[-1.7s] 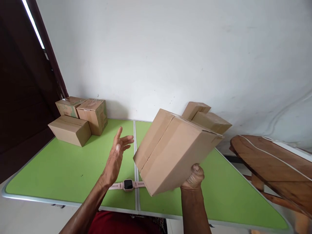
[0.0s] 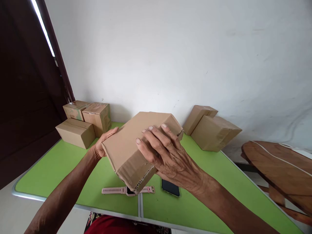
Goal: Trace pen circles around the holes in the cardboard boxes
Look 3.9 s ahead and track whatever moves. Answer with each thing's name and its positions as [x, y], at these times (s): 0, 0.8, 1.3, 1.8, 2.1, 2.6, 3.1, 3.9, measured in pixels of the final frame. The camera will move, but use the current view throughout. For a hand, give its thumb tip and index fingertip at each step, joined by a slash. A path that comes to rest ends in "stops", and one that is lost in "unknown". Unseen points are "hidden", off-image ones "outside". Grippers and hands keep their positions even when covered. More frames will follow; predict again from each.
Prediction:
brown cardboard box with a torn corner hole: [140, 148] [139, 150] [130, 138] [126, 154] [124, 160] [129, 162] [127, 170] [124, 170]
left hand: [117, 126]/[126, 129] [106, 122]/[122, 112] [135, 170]/[109, 128] [136, 168]/[109, 158] [134, 176]/[111, 168] [121, 148]/[114, 133] [124, 151]/[124, 148] [121, 149]/[121, 148]
right hand: [148, 153]/[133, 142] [152, 130]/[140, 130] unknown

